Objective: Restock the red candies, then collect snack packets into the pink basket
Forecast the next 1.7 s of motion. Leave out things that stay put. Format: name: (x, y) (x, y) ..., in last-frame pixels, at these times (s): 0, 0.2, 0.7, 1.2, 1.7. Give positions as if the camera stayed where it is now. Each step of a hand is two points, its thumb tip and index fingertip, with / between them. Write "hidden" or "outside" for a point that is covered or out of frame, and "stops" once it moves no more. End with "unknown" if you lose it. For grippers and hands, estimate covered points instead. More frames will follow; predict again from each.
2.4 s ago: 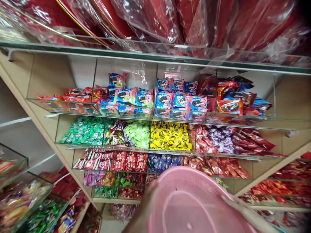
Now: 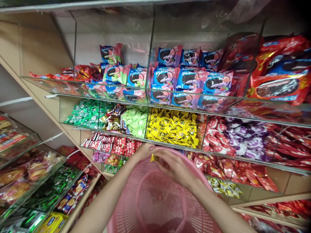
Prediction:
pink plastic basket: (159, 197) (160, 201) (158, 199) (160, 191) (162, 199)
small yellow wrapped candy: (153, 157) (157, 165) (158, 160) (189, 135) hidden
right hand: (161, 162)/(154, 154) (159, 168)/(153, 163) (162, 164)/(156, 157) (185, 137)/(184, 130) (190, 131)/(191, 123)

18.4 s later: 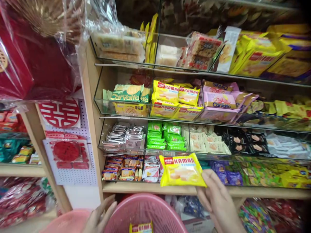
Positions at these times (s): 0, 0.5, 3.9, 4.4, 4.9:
yellow Kaman snack packet: (182, 170) (150, 218) hidden hidden (143, 230)
yellow Kaman snack packet: (166, 92) (166, 92) (166, 92) (167, 93) (182, 127)
right hand: (203, 172)/(202, 184) (167, 217)/(168, 232) (163, 98)/(163, 78) (165, 95)/(162, 76) (179, 137)/(190, 106)

